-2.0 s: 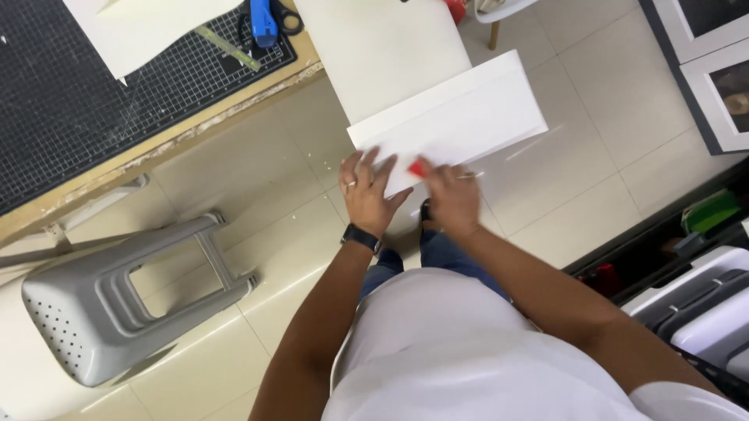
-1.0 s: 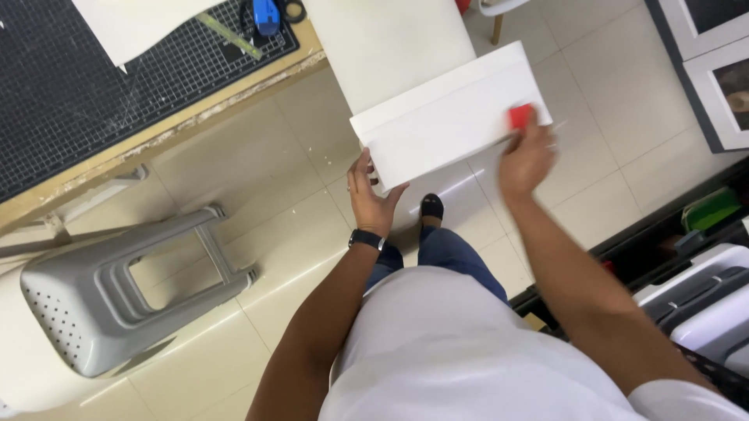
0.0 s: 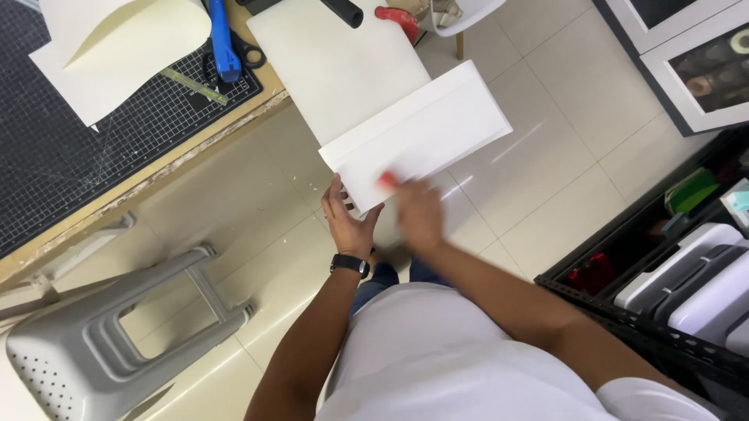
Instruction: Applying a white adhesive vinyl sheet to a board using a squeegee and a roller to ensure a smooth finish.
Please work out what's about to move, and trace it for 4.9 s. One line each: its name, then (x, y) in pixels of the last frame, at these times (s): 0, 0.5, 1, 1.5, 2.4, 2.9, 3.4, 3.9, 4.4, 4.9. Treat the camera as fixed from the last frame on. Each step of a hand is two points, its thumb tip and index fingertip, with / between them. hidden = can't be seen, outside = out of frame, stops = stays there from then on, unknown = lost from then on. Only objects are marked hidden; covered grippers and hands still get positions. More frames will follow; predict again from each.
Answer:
red squeegee: (389, 181) (366, 198) (384, 137) (442, 104) (441, 101) (403, 122) (343, 175) (364, 209) (425, 137) (430, 103)
right hand: (403, 203)/(390, 177) (383, 213)/(372, 195) (405, 154)/(400, 138) (451, 120)/(457, 103) (452, 119)/(452, 92) (418, 140)/(405, 113) (360, 178)/(343, 172) (378, 206)/(362, 202) (440, 148)/(435, 140) (441, 124)/(447, 103)

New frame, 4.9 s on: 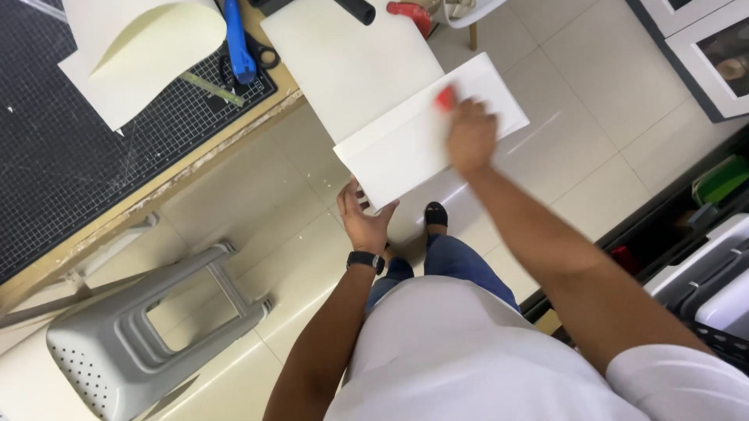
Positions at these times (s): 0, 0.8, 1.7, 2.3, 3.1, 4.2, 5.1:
red squeegee: (446, 98) (398, 164) (498, 123) hidden hidden (434, 91) (407, 150)
white vinyl sheet: (431, 131) (432, 130) (434, 127) (403, 152) (402, 154) (400, 152) (393, 151)
left hand: (393, 203)/(352, 179) (394, 203)/(352, 179) (426, 209)/(416, 164) (424, 176)/(416, 139) (420, 178)/(406, 138) (454, 169)/(448, 131) (433, 174)/(419, 153)
right hand: (458, 120)/(464, 98) (417, 182)/(407, 164) (498, 128)/(507, 115) (424, 190)/(415, 164) (415, 193)/(405, 175) (459, 83)/(441, 77) (427, 137)/(403, 138)

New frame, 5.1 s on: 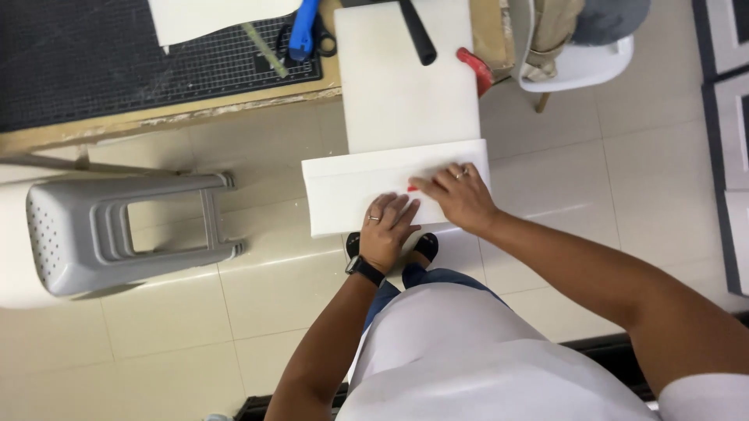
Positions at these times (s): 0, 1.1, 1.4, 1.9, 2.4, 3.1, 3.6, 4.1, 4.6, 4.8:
red squeegee: (413, 188) (413, 103) (427, 107) stops
paint roller with black handle: (412, 21) (412, 21) (412, 21) (412, 21) (412, 21) (412, 21) outside outside outside outside
white vinyl sheet: (396, 187) (397, 191) (398, 187) (396, 191) (406, 202) (413, 195) (405, 191) (401, 190) (403, 187) (410, 189)
left hand: (422, 225)/(418, 201) (421, 223)/(416, 201) (424, 222)/(419, 196) (415, 209)/(420, 189) (437, 234)/(422, 192) (390, 247)/(354, 192) (388, 238)/(406, 183) (388, 240)/(404, 184) (419, 225)/(432, 190) (440, 225)/(455, 187)
right hand: (433, 190)/(411, 180) (420, 112)/(413, 82) (503, 175)/(492, 165) (481, 152)/(461, 161) (490, 154)/(475, 177) (438, 99)/(453, 50) outside outside outside (511, 46)/(535, 3)

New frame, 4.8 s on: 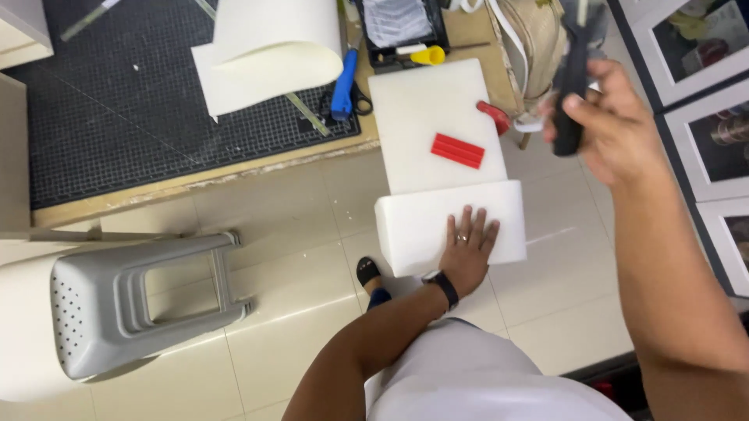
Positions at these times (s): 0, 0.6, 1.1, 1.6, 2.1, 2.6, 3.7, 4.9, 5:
paint roller with black handle: (576, 47) (636, 194) (586, 246) (498, 240) (468, 249) (520, 237) (547, 248) (584, 288) (582, 277)
white vinyl sheet: (452, 228) (298, 225) (356, 271) (377, 250) (375, 244) (377, 239) stops
beige cardboard box: hidden (465, 245) (464, 233) (469, 235) (464, 230) stops
left hand: (484, 259)/(496, 222) (319, 285)/(343, 252) (438, 269)/(409, 295) (431, 269)/(397, 254) (427, 269)/(393, 247) (429, 268)/(385, 251) (421, 265)/(395, 242) (428, 265)/(401, 249) (426, 263)/(421, 259)
right hand: (572, 101)/(584, 69) (691, 260)/(699, 224) (667, 257)/(642, 249) (567, 244)/(548, 244) (545, 245)/(521, 243) (597, 241)/(568, 230) (577, 307)/(578, 284) (657, 329)/(640, 309) (664, 299)/(639, 285)

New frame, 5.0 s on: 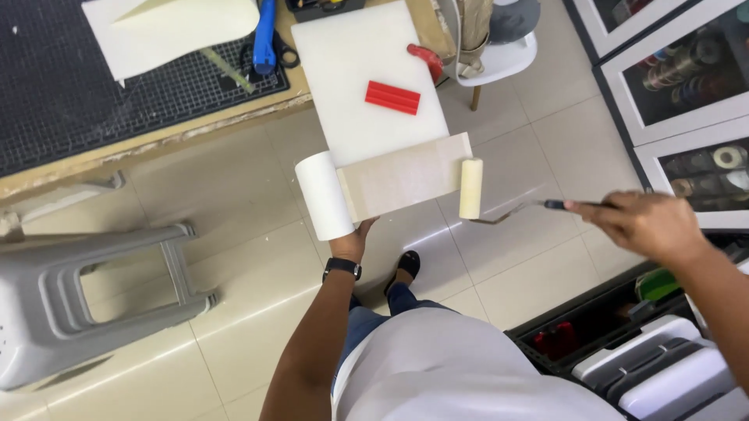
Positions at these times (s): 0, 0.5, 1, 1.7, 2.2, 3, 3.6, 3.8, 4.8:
paint roller with black handle: (521, 207) (438, 204) (455, 194) (436, 180) (454, 173) (539, 149) (424, 183) (419, 182) (543, 155)
left hand: (374, 217)/(370, 213) (376, 217)/(336, 198) (376, 216)/(333, 199) (380, 216)/(343, 196) (383, 215)/(347, 197) (385, 215)/(350, 198) (380, 213)/(344, 202) stops
right hand: (591, 213)/(568, 203) (505, 195)/(479, 187) (523, 179)/(494, 174) (494, 166)/(471, 161) (517, 155)/(491, 150) (616, 140)/(590, 122) (485, 164)/(462, 158) (479, 163)/(456, 158) (621, 162)/(603, 140)

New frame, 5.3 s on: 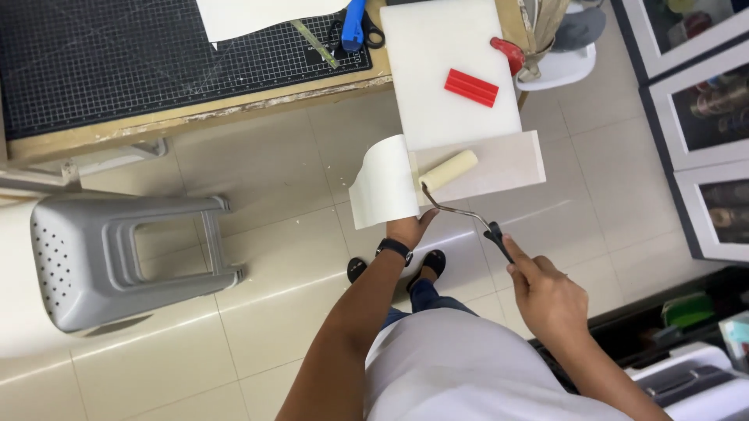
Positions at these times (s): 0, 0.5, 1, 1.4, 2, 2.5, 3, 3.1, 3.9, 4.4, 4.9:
paint roller with black handle: (462, 210) (438, 223) (437, 219) (439, 230) (433, 199) (435, 198) (430, 192) (434, 199) (443, 229) (438, 202) (446, 208)
left hand: (437, 208)/(410, 190) (434, 218)/(413, 202) (432, 219)/(415, 205) (431, 220)/(412, 207) (430, 223)/(413, 211) (432, 216)/(414, 206) (428, 221)/(413, 214) (429, 221)/(414, 214) (428, 223)/(409, 211) stops
right hand: (516, 270)/(507, 239) (469, 288)/(470, 264) (471, 282)/(472, 261) (479, 290)/(477, 269) (467, 260)/(466, 237) (472, 258)/(470, 235) (467, 250)/(465, 227) (474, 255)/(472, 234) (482, 290)/(479, 268) (474, 255)/(470, 233) (484, 269)/(483, 246)

